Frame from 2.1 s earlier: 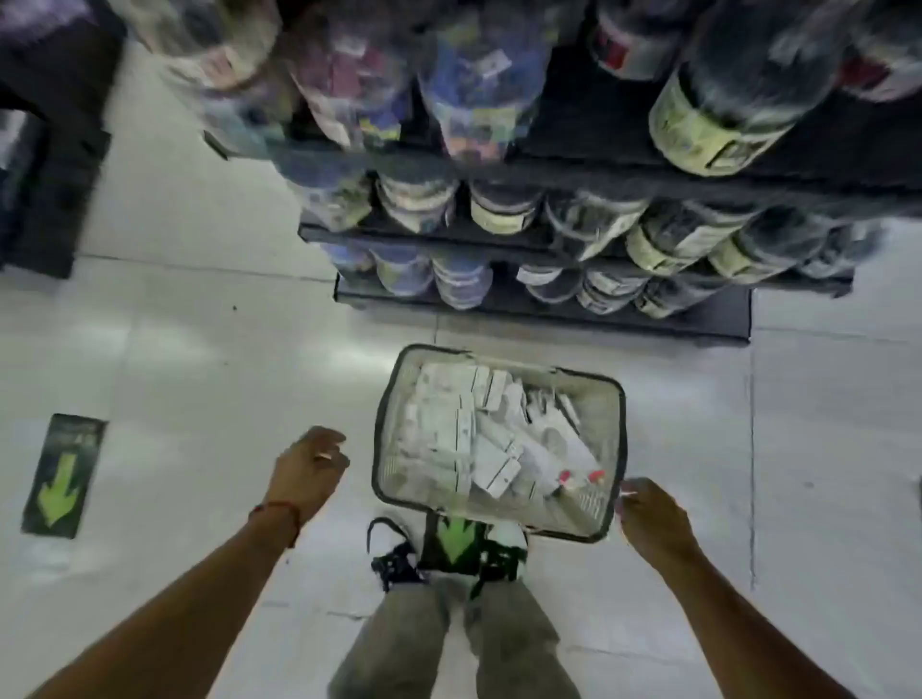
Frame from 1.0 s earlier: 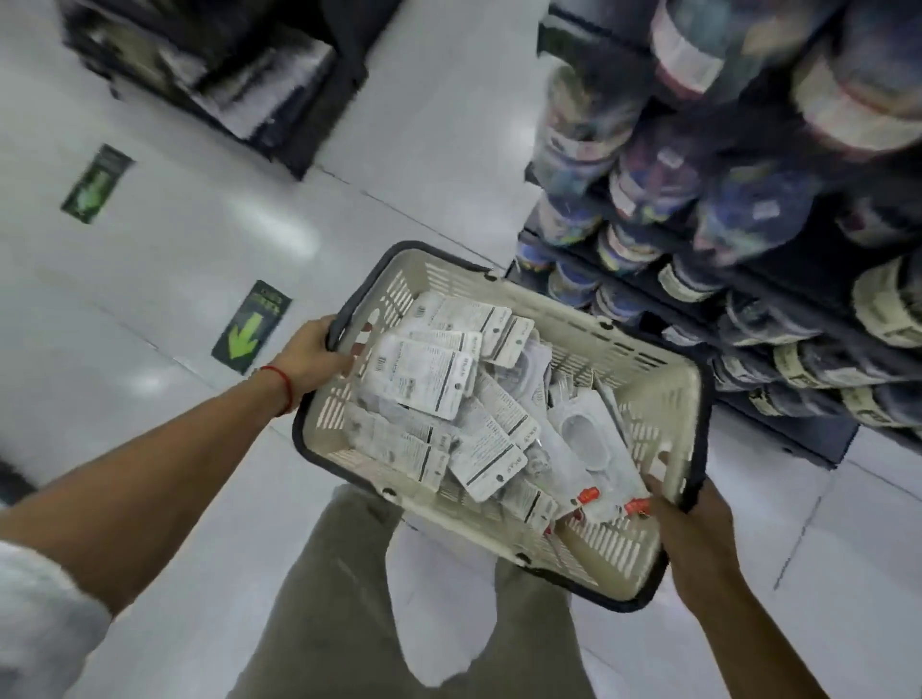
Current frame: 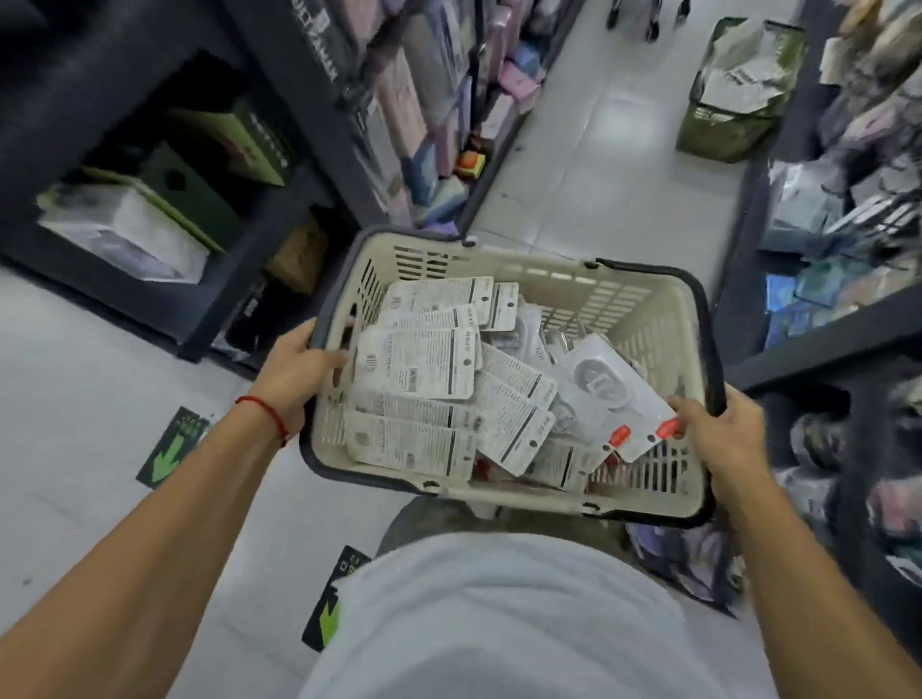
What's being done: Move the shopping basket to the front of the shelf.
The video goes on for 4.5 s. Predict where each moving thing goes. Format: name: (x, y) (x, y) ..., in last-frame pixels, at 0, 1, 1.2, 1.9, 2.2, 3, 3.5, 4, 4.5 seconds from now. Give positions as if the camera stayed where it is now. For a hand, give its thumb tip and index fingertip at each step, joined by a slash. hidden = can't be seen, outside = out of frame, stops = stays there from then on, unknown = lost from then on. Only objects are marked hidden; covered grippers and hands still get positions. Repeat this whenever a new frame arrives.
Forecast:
beige shopping basket: (513, 375) outside outside outside outside outside outside outside outside
left hand: (347, 359)/(358, 324) outside outside outside outside outside outside outside outside
right hand: (674, 400)/(678, 396) outside outside outside outside outside outside outside (754, 10)/(755, 10)

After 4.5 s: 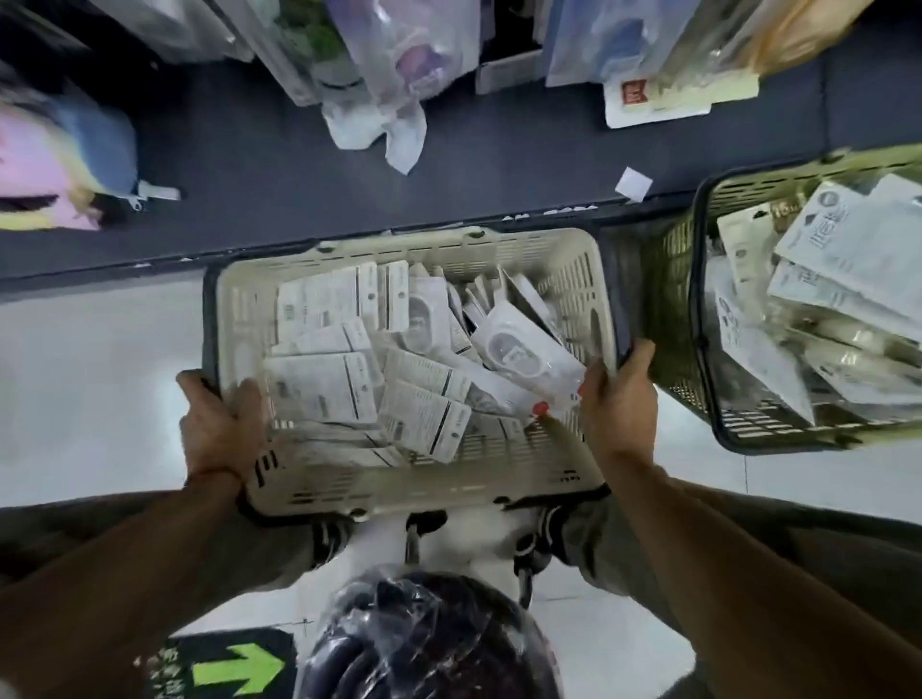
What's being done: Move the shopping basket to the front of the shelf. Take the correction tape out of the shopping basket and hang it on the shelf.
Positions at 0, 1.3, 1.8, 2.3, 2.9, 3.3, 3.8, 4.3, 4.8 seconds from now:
beige shopping basket: (418, 372) (427, 408) stops
white correction tape pack: hidden hidden hidden (280, 384) (315, 403) (239, 397) (198, 387) (205, 414) hidden
white correction tape pack: hidden hidden (406, 393) (324, 411) (351, 415) (274, 401) (242, 391) (259, 419) outside
white correction tape pack: hidden hidden hidden (414, 429) (380, 490) (307, 442) (280, 422) (290, 490) outside
white correction tape pack: hidden hidden hidden hidden hidden (393, 497) (328, 585) outside hidden
left hand: (252, 381)/(221, 392) (317, 440)/(341, 402) (416, 474)/(383, 388) (335, 413)/(305, 373) (349, 449)/(354, 389) (322, 422)/(281, 368) (295, 410)/(242, 361) (317, 477)/(270, 378) outside
right hand: (600, 361)/(617, 358) (399, 453)/(398, 453) (414, 365)/(411, 351) (480, 427)/(442, 367) (389, 388)/(394, 370) (483, 413)/(425, 373) (432, 409)/(431, 388) (401, 352)/(422, 399) unknown

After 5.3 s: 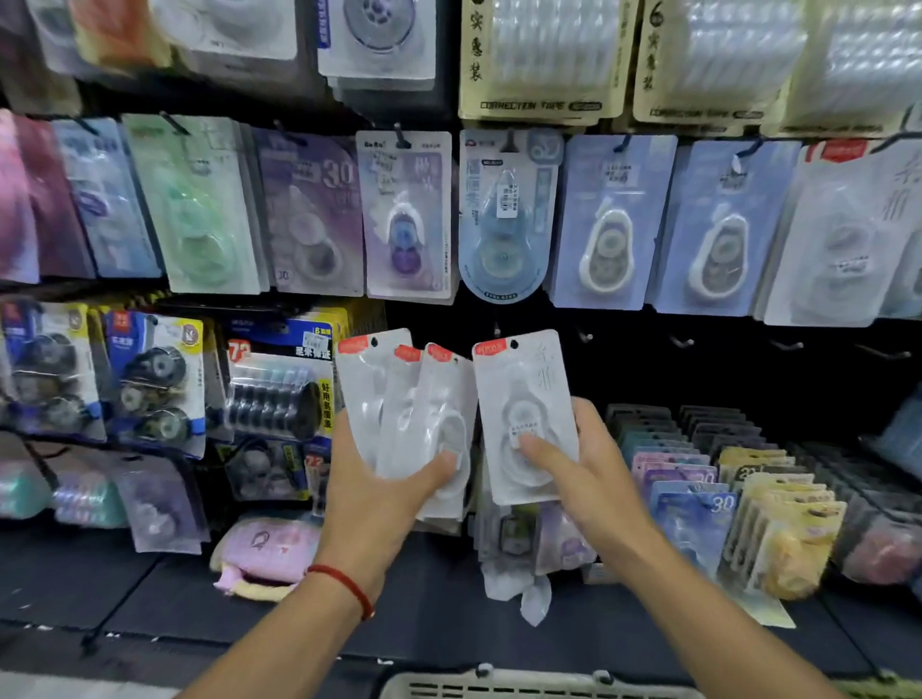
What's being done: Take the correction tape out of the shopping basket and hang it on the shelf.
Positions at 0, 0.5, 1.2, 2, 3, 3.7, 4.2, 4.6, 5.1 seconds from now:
white correction tape pack: (363, 392) (317, 365) (365, 381) (353, 387) (401, 412) (463, 417) (491, 402) (467, 378) (463, 372)
white correction tape pack: (401, 411) (356, 393) (387, 404) (404, 419) (507, 395) (515, 364) hidden hidden hidden
white correction tape pack: (442, 429) (400, 404) (440, 416) (509, 397) (475, 320) hidden hidden hidden hidden
white correction tape pack: (524, 418) (491, 388) (486, 335) (486, 335) hidden hidden hidden hidden hidden
left hand: (458, 453)/(388, 390) (418, 430)/(347, 380) (457, 446)/(389, 386) (422, 435)/(369, 389) (418, 435)/(399, 398) (464, 465)/(441, 415) (473, 470)/(457, 419) (362, 466)/(350, 399) (351, 484)/(352, 419)
right hand: (525, 436)/(534, 402) (500, 400)/(506, 380) (470, 427)/(463, 433) (514, 409)/(524, 393) (511, 411)/(525, 398) (475, 439)/(479, 433) (513, 406)/(513, 404) (478, 431)/(475, 380) (493, 428)/(477, 384)

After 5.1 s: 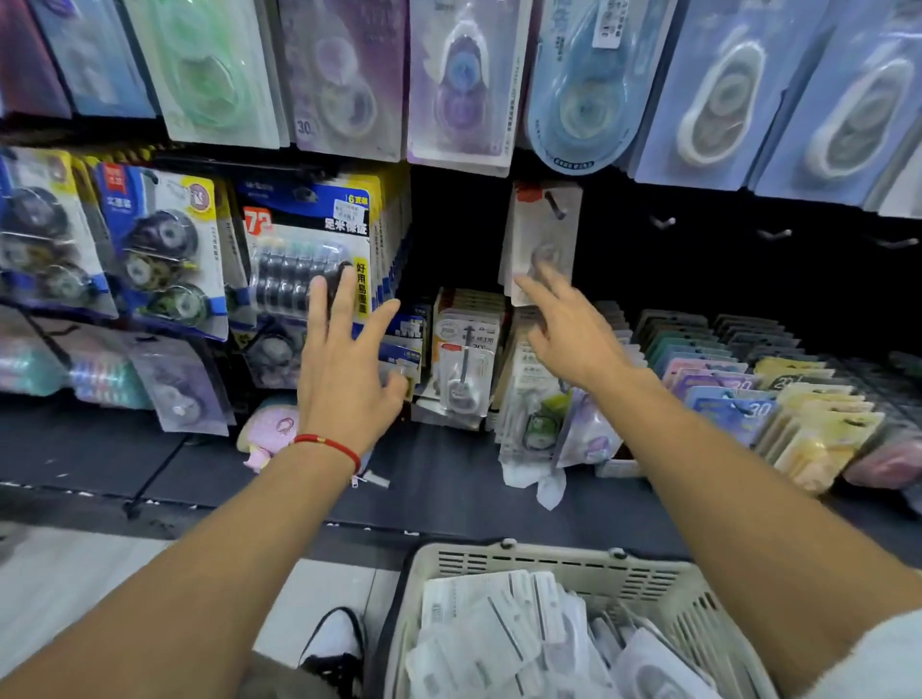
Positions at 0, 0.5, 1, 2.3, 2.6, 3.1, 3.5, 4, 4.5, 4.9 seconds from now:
white correction tape pack: (543, 242) (523, 227) stops
white correction tape pack: hidden hidden hidden (393, 600) (422, 604) (432, 644) (426, 603) (422, 583) (471, 375) (424, 302)
white correction tape pack: hidden hidden (498, 658) (454, 645) (477, 654) (473, 688) (477, 654) (485, 631) (599, 459) (519, 317)
white correction tape pack: hidden hidden hidden (508, 628) (559, 647) (506, 683) (499, 640) (497, 600) (540, 416) (505, 328)
white correction tape pack: hidden hidden hidden hidden hidden hidden (605, 611) (528, 566) (587, 397) (591, 315)
left hand: (390, 370)/(390, 302) (473, 674)/(487, 619) outside/(463, 617) (445, 618)/(418, 578) (469, 630)/(443, 593) outside/(464, 632) (487, 656)/(464, 616) (507, 614)/(469, 555) (547, 445)/(516, 357) (505, 366)/(456, 290)
right hand: (536, 322)/(521, 273) (544, 677)/(513, 608) (501, 691)/(498, 616) (549, 621)/(538, 603) (570, 548)/(570, 570) (571, 620)/(571, 627) (625, 604)/(636, 589) (558, 578)/(554, 578) (578, 437)/(581, 393) (599, 339)/(603, 328)

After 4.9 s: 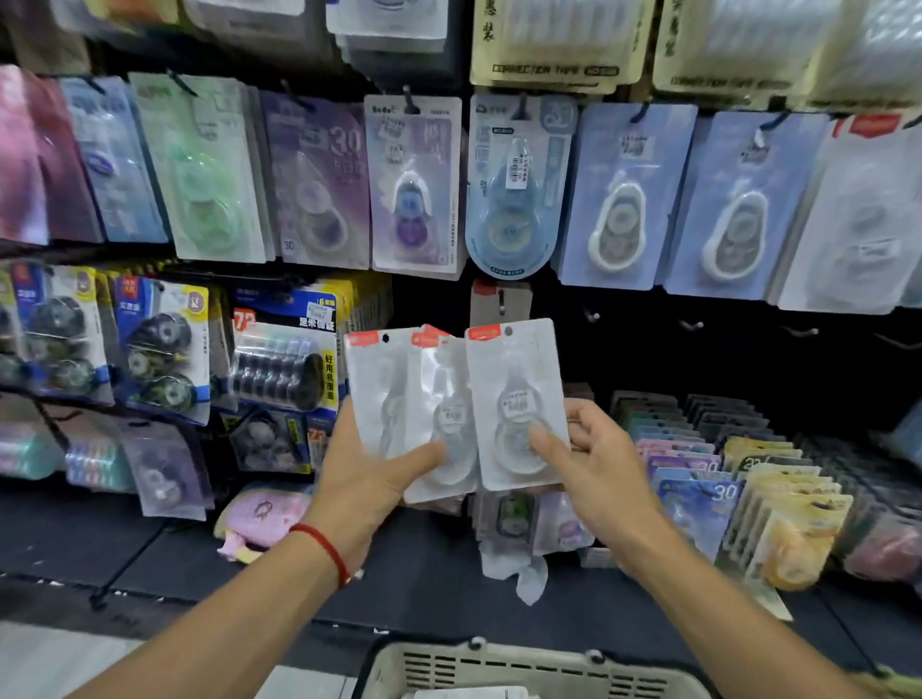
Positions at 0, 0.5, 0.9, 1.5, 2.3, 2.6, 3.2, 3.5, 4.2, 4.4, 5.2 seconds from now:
white correction tape pack: (375, 392) (335, 358) (365, 380) (335, 375) (389, 387) (397, 402) (419, 403) (460, 397) (478, 375) (459, 357) (466, 333)
white correction tape pack: (415, 411) (380, 368) (405, 386) (398, 387) (458, 394) (497, 376) (495, 344) (495, 344) hidden hidden hidden
white correction tape pack: (442, 415) (415, 385) (453, 404) (508, 372) (512, 311) hidden hidden hidden hidden hidden hidden
white correction tape pack: (517, 404) (502, 373) (500, 339) hidden hidden hidden hidden hidden hidden hidden hidden
left hand: (447, 450)/(405, 381) (428, 422)/(364, 359) (455, 441)/(415, 374) (408, 411)/(372, 370) (455, 423)/(430, 382) (424, 426)/(407, 387) (437, 442)/(421, 407) (460, 450)/(445, 400) (433, 450)/(433, 389) (352, 432)/(349, 374) (342, 464)/(351, 399)
right hand: (531, 425)/(536, 414) (517, 377)/(522, 369) (460, 441)/(473, 422) (521, 399)/(533, 378) (478, 430)/(491, 421) (520, 400)/(529, 393) (496, 434)/(497, 432) (482, 427)/(485, 422) (505, 414)/(521, 394) (482, 440)/(487, 383) (501, 405)/(491, 364)

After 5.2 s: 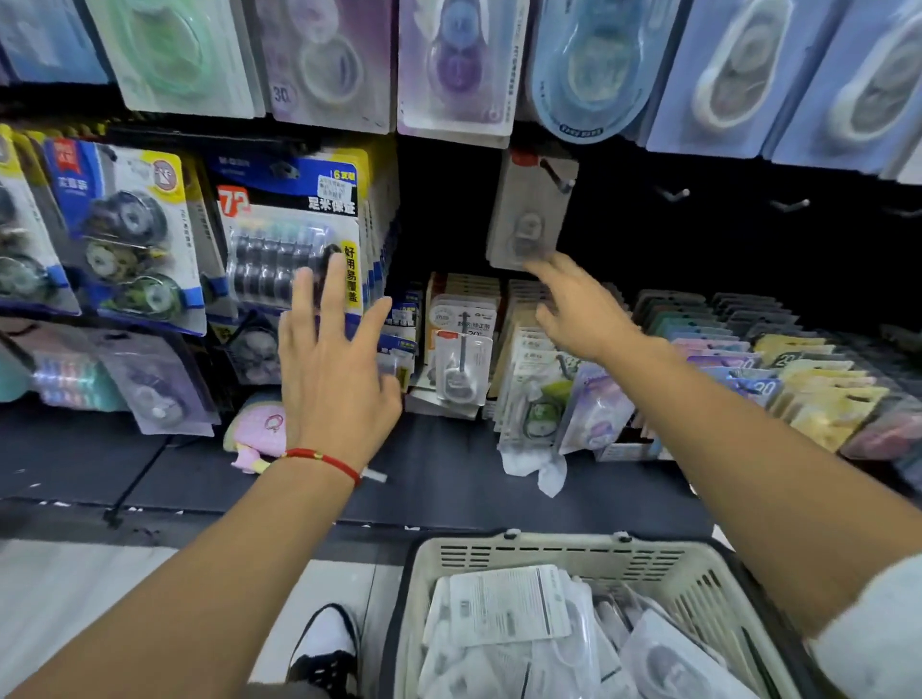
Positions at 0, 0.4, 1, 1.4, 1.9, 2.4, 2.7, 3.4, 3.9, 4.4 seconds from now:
white correction tape pack: (530, 212) (580, 267) (580, 267) (580, 267) hidden hidden hidden hidden hidden hidden
white correction tape pack: hidden hidden (591, 680) (553, 665) (545, 664) (543, 662) (575, 667) (472, 644) (465, 640) (421, 600)
white correction tape pack: hidden outside outside outside outside outside outside (521, 696) (509, 665) (460, 620)
white correction tape pack: hidden hidden hidden hidden hidden hidden outside outside (555, 646) (494, 625)
white correction tape pack: hidden outside (695, 651) (651, 662) (651, 662) hidden hidden hidden hidden hidden
left hand: (377, 373)/(380, 299) (496, 588)/(520, 529) (598, 698)/(592, 642) outside/(530, 677) outside/(545, 672) (538, 676)/(536, 662) outside/(582, 680) (514, 685)/(493, 648) (539, 673)/(500, 630) (507, 659)/(451, 603)
right hand: (540, 304)/(528, 258) (642, 587)/(623, 579) (726, 691)/(703, 631) outside/(670, 686) outside outside (628, 667)/(624, 665) outside/(659, 679) (557, 677)/(566, 674) outside

